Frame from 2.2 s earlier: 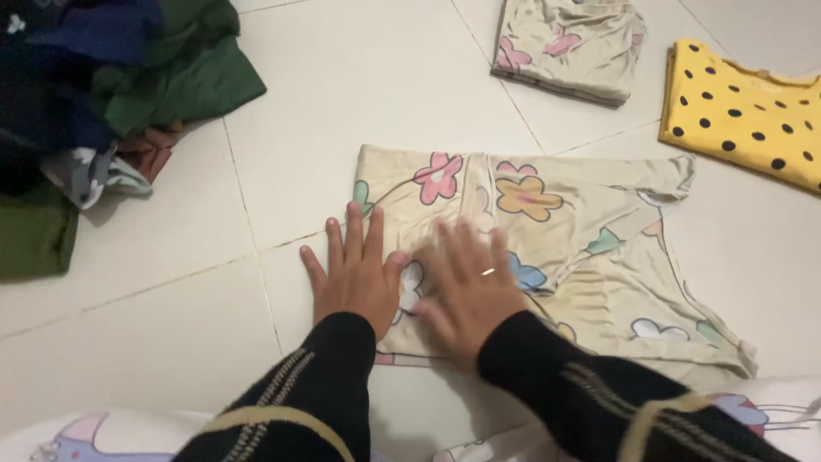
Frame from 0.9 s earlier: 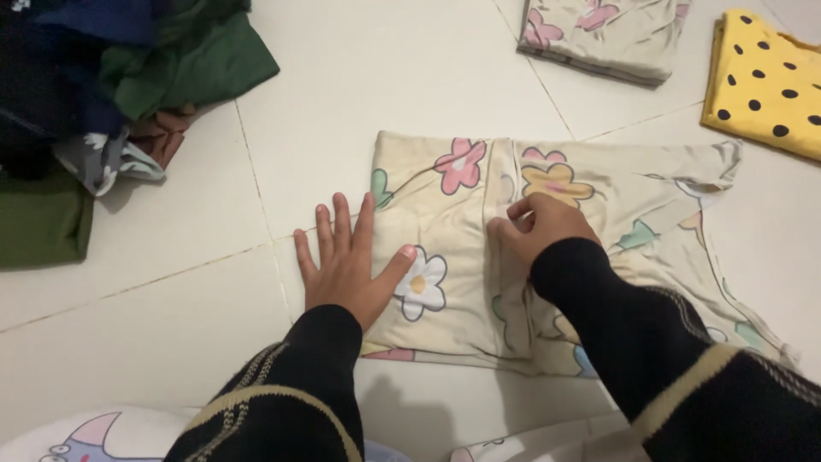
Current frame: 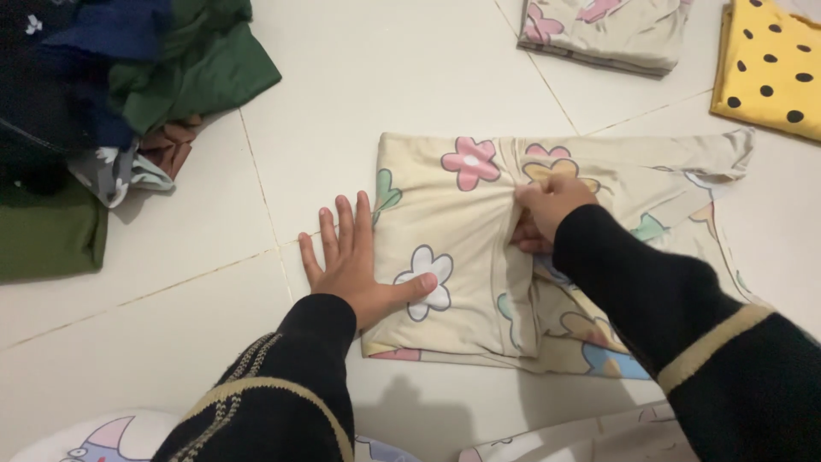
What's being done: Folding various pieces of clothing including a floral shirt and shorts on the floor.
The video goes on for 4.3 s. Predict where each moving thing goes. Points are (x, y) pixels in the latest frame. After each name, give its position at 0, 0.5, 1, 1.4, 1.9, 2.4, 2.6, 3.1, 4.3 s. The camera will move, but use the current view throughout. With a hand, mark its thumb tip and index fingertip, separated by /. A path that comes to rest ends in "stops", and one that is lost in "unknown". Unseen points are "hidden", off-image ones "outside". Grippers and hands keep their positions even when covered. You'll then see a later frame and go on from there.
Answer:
cream floral shirt: (545, 254) (560, 251) (565, 248) (563, 251) (556, 255) (561, 251) (555, 252) (456, 248) (477, 242)
left hand: (437, 290)/(357, 196) (432, 321)/(357, 193) (420, 331)/(358, 192) (407, 344)/(363, 191) (392, 353)/(364, 195) (401, 219)/(365, 215) (396, 223)/(371, 229) (283, 212)/(264, 206) (518, 153)/(491, 108)
right hand: (520, 190)/(523, 202) (490, 267)/(526, 220) (489, 308)/(528, 239) (497, 332)/(523, 240) (437, 382)/(423, 292) (468, 301)/(477, 226) (453, 304)/(461, 225) (408, 280)/(419, 203) (543, 132)/(479, 153)

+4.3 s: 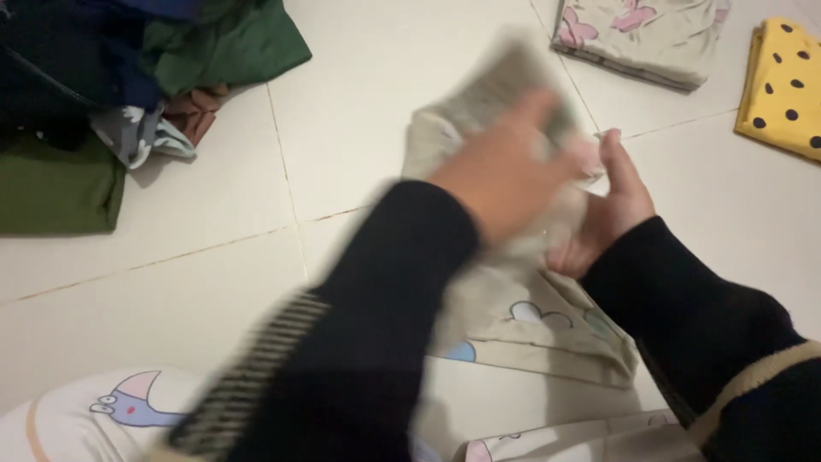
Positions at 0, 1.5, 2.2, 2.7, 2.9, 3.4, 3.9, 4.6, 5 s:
cream floral shirt: (520, 237) (541, 257) (537, 257) (535, 250) (535, 252) (544, 257) (531, 244) stops
left hand: (584, 150)/(554, 105) (526, 264)/(512, 195) (570, 357)/(565, 262) (579, 346)/(561, 246) (550, 323)/(534, 247) (554, 319)/(481, 199) (520, 285)/(472, 197) (508, 172)/(487, 124) (494, 203)/(433, 168)
right hand: (596, 136)/(524, 152) (589, 318)/(638, 227) (617, 177)/(642, 155) (558, 204)/(552, 168) (546, 214)/(531, 182) (509, 227)/(513, 173) (522, 253)/(544, 193) (520, 342)/(530, 230) (526, 358)/(532, 234)

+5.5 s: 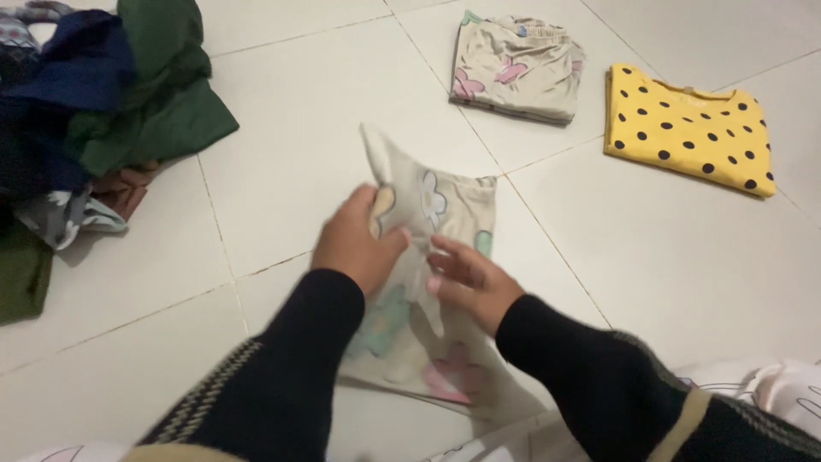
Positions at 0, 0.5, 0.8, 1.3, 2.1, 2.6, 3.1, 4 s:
cream floral shirt: (423, 282) (428, 276) (411, 289) (420, 283) (434, 332) (509, 240) stops
yellow polka dot shirt: (689, 132) (689, 132) (689, 132) (689, 132) (689, 132) (689, 132) (695, 138) (671, 211)
left hand: (408, 228)/(381, 191) (446, 318)/(476, 307) (447, 275)/(433, 236) (418, 284)/(398, 239) (440, 334)/(390, 275) (468, 318)/(442, 252) (501, 277)/(472, 219) (474, 303)/(435, 248)
right hand: (436, 285)/(436, 241) (569, 220)/(509, 243) (495, 278)/(511, 239) (451, 337)/(456, 283) (480, 344)/(483, 281) (582, 227)/(597, 182) (610, 211)/(629, 174) (562, 300)/(557, 285)

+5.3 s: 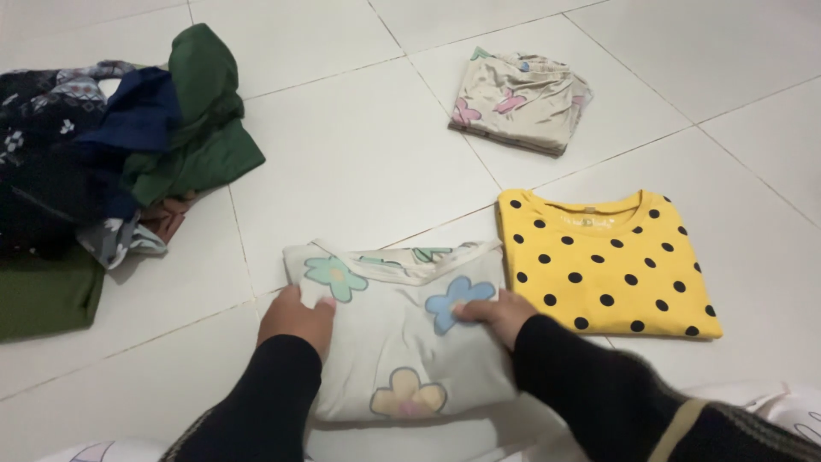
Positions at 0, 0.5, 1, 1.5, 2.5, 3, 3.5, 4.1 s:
cream floral shirt: (404, 331) (547, 238) (603, 253) (608, 249) (598, 253) (625, 228) (659, 174) (658, 179)
yellow polka dot shirt: (607, 267) (607, 267) (607, 267) (607, 267) (624, 320) (636, 289) (662, 232) (639, 227)
left hand: (330, 298)/(295, 293) (460, 198)/(436, 174) (531, 232)/(489, 219) (525, 236)/(502, 199) (544, 257)/(500, 263) (575, 229)/(550, 214) (601, 193)/(570, 151) (559, 252)/(565, 207)
right hand: (461, 310)/(456, 308) (615, 213)/(619, 191) (681, 241)/(683, 225) (684, 251)/(697, 215) (666, 263)/(697, 267) (691, 243)/(716, 226) (718, 206)/(763, 174) (625, 250)/(633, 204)

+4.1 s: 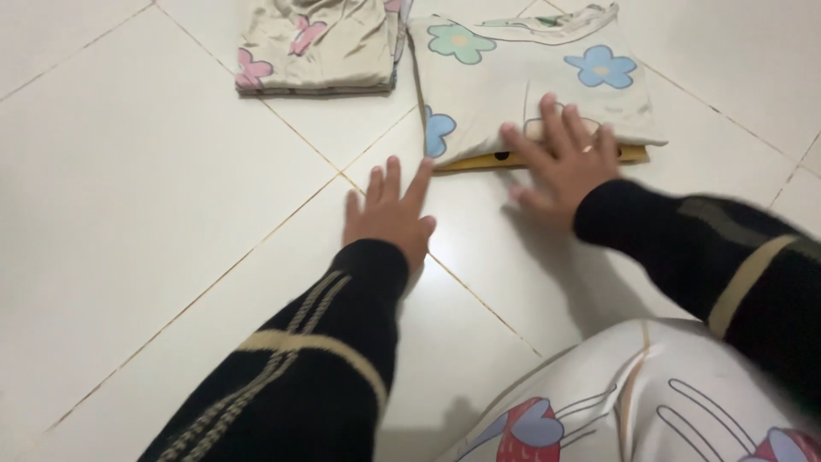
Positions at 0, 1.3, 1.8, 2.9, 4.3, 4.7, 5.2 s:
navy blue garment: outside outside outside outside (151, 350) (217, 347) (256, 293)
left hand: (430, 218)/(425, 158) outside outside outside outside (200, 457)/(206, 441) (127, 356)/(104, 314)
right hand: (508, 189)/(506, 128) outside/(147, 402) outside/(163, 403) outside/(161, 408) (359, 443)/(340, 354) (407, 329)/(384, 338) (378, 334)/(370, 267)

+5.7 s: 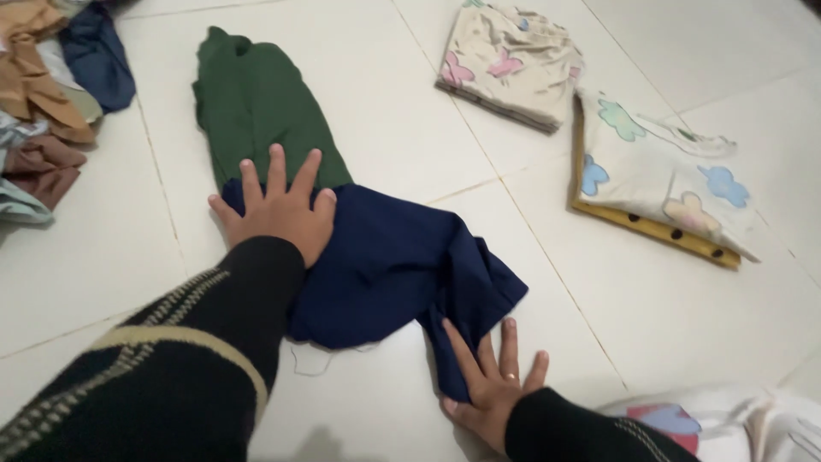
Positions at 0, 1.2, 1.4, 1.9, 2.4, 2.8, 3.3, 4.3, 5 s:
navy blue garment: (391, 263) (369, 265) (369, 265) (369, 265) (388, 276) (384, 276) (384, 277) (349, 316) (331, 322)
dark green garment: (263, 115) (75, 127) (41, 129) (51, 173) stops
right hand: (440, 406)/(446, 328) (446, 409)/(456, 327) (444, 410)/(457, 331) (451, 418)/(453, 338) (473, 424)/(460, 354) (478, 428)/(462, 358) (479, 417)/(467, 368) (475, 440)/(468, 414) (502, 446)/(487, 437)

